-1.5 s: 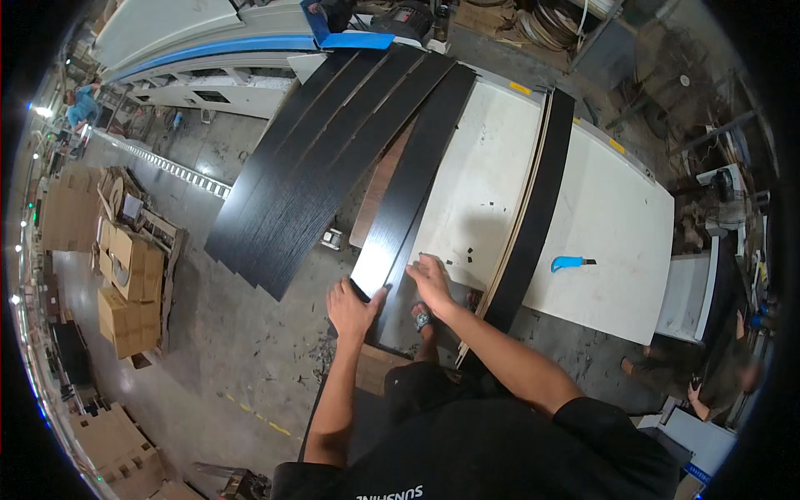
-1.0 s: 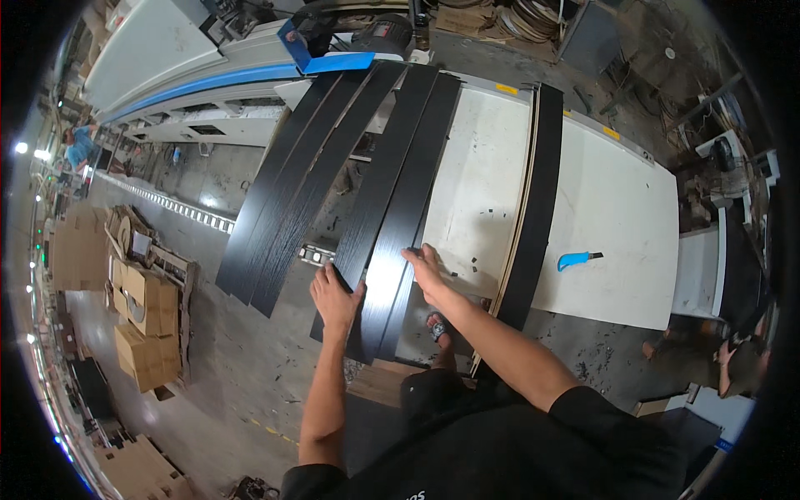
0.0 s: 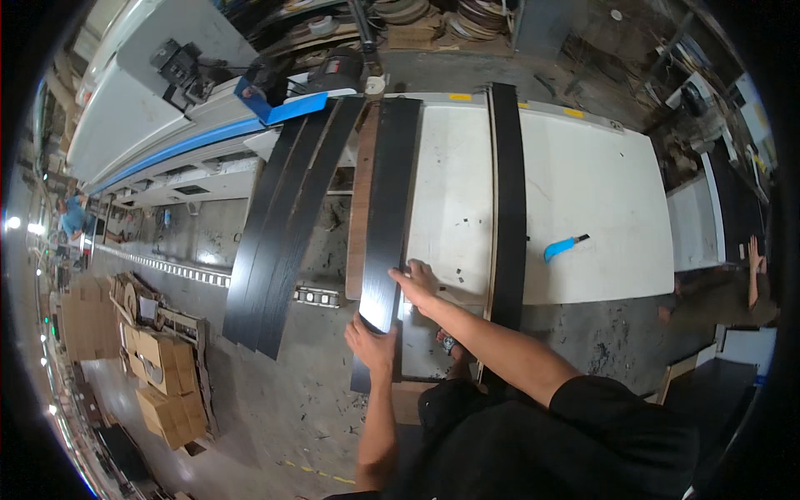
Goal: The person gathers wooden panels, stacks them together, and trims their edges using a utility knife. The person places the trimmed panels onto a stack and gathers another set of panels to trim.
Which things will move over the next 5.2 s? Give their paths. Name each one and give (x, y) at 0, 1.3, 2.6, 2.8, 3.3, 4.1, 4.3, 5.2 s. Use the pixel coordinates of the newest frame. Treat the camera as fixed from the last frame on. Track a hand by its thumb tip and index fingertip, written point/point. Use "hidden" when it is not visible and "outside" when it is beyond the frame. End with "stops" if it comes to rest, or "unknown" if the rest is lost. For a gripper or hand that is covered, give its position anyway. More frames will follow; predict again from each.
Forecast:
stack of black-faced wooden panels: (506, 222) (506, 222) (551, 251) (562, 248) (624, 278) (631, 291) (619, 277) (632, 272)
long black panel: (390, 212) (502, 188) hidden hidden hidden hidden hidden hidden
left hand: (391, 325)/(358, 313) (508, 314)/(471, 304) (534, 154)/(538, 165) (540, 159)/(540, 167) (571, 297)/(559, 266) (611, 336)/(599, 307) (615, 335)/(611, 322) (561, 366)/(541, 344)
right hand: (390, 272)/(410, 265) (515, 283)/(528, 268) (578, 307)/(564, 306) (588, 313)/(585, 316) (665, 299)/(667, 259) (679, 253)/(669, 224) (673, 224)/(666, 200) (669, 202)/(666, 171)

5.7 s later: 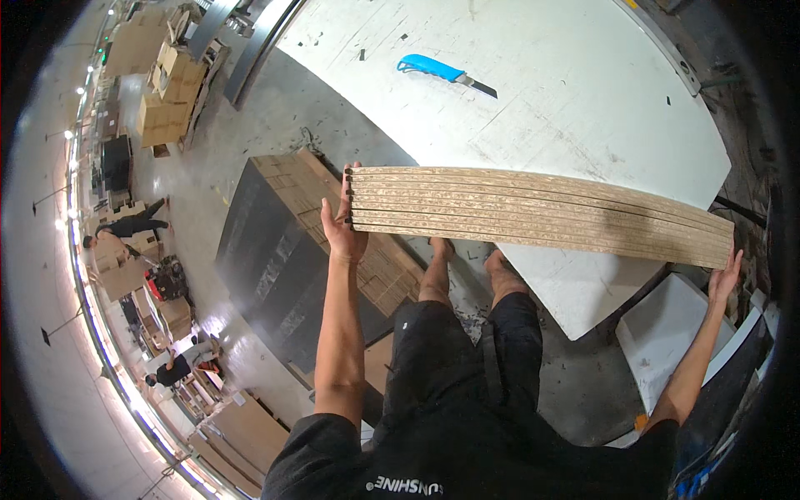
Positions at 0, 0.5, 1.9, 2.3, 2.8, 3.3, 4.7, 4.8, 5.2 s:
stack of black-faced wooden panels: (544, 209) (550, 207) (508, 208) (487, 199) (516, 207) (513, 204) (497, 201) (497, 202) (509, 206)
left hand: (317, 197)/(346, 166) (333, 198)/(358, 167) (327, 192)/(363, 147) (359, 174)/(387, 142) (373, 235)/(369, 157) (398, 268)/(376, 161) (342, 237)/(376, 167) (345, 237)/(378, 165) (403, 236)/(390, 165)
right hand: (742, 253)/(730, 237) (744, 245)/(733, 231) (502, 248)/(525, 165) (498, 232)/(524, 165) (497, 231)/(527, 169) (503, 246)/(519, 165) (504, 240)/(516, 164) stops

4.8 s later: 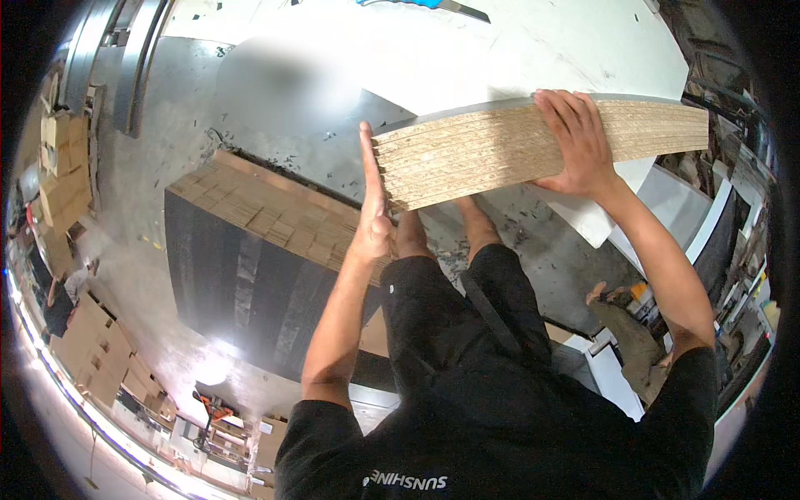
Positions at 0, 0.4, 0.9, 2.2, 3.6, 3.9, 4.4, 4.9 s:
blue utility knife: (431, 2) (431, 2) (431, 2) (355, 111) (390, 228) (384, 229) (373, 203) (361, 159)
stack of black-faced wooden panels: (540, 140) (540, 140) (548, 137) (565, 135) (563, 133) (559, 135) (561, 132) (552, 136)
left hand: (379, 241)/(360, 129) (417, 206)/(375, 125) (392, 203)/(376, 128) (370, 123)/(356, 138) (401, 239)/(385, 207) (391, 240)/(380, 207) (378, 217)/(369, 183) (366, 178)/(356, 141)
right hand: (530, 176)/(539, 95) (529, 174)/(538, 95) (482, 186)/(491, 106) (484, 183)/(488, 108) (485, 176)/(488, 100) stops

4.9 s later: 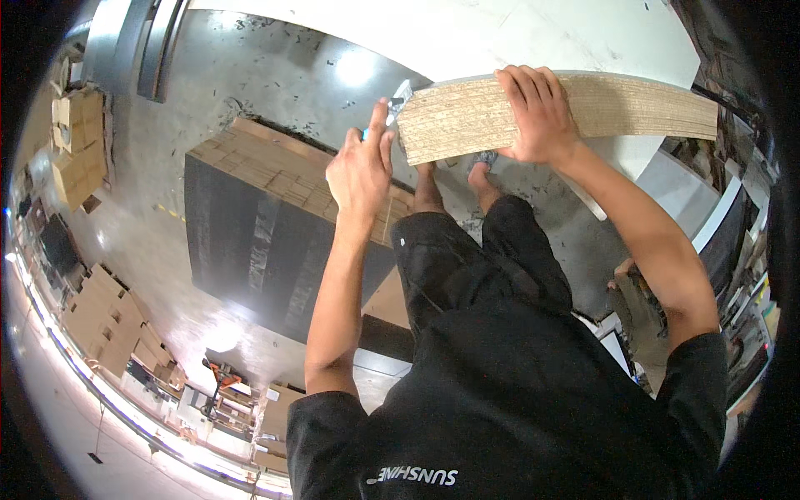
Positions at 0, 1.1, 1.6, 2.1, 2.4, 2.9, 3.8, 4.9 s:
blue utility knife: (384, 117) outside outside outside outside outside outside outside
stack of black-faced wooden panels: (560, 106) (574, 107) (573, 117) (609, 126) (602, 126) (578, 133) (579, 112) (587, 108)
left hand: (387, 134)/(379, 101) (415, 94)/(388, 22) (411, 175)/(367, 93) (412, 245)/(335, 145) (420, 246)/(359, 158) (426, 120)/(431, 153) (452, 157)/(410, 90) outside
right hand: (499, 142)/(501, 72) (499, 146)/(508, 72) (540, 173)/(562, 141) (651, 151)/(641, 92) (654, 150)/(640, 121) (655, 104)/(647, 108) (601, 139)/(642, 81) (583, 139)/(596, 77)

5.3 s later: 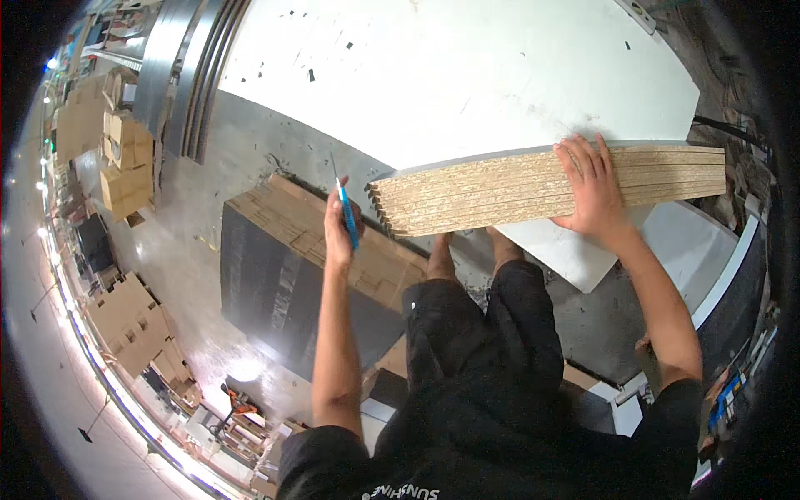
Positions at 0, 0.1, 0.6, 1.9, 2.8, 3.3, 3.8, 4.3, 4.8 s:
blue utility knife: (346, 209) (362, 205) (370, 185) (375, 206) (379, 207) (374, 196) (374, 203) (371, 198) (375, 180)
left hand: (339, 195)/(344, 174) (343, 191)/(354, 174) (362, 181)/(380, 167) (363, 186)/(378, 169) (367, 196)/(379, 177) (362, 184)/(369, 165) (362, 192)/(372, 173) (369, 196)/(373, 176) (378, 195)/(372, 180)
right hand: (557, 213)/(559, 145) (556, 212)/(558, 143) (559, 211)/(562, 140) (545, 217)/(554, 142) (551, 214)/(558, 143) (550, 214)/(558, 144) (497, 238)/(501, 148) (473, 224)/(465, 157) (474, 224)/(466, 158)

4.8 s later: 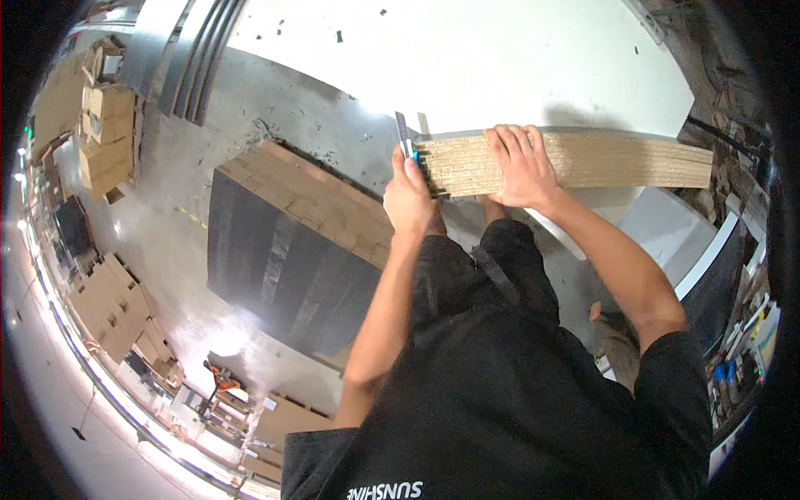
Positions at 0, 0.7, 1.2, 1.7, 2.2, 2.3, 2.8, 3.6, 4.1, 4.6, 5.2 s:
blue utility knife: (408, 145) (402, 146) (413, 222) (406, 223) (398, 216) (393, 203) (379, 168) (409, 205) (405, 182) (404, 180) (400, 157)
stack of black-faced wooden panels: (566, 159) (564, 156) (559, 157) (561, 156) (560, 156) (561, 156) (561, 157) (551, 157) stops
left hand: (405, 160)/(394, 145) (398, 149)/(392, 139) (420, 233)/(409, 206) (417, 226)/(409, 199) (407, 218)/(404, 192) (403, 206)/(400, 180) (382, 175)/(376, 148) (412, 217)/(410, 190) (407, 194)/(406, 168) (405, 192)/(405, 165) (400, 165)/(396, 141)

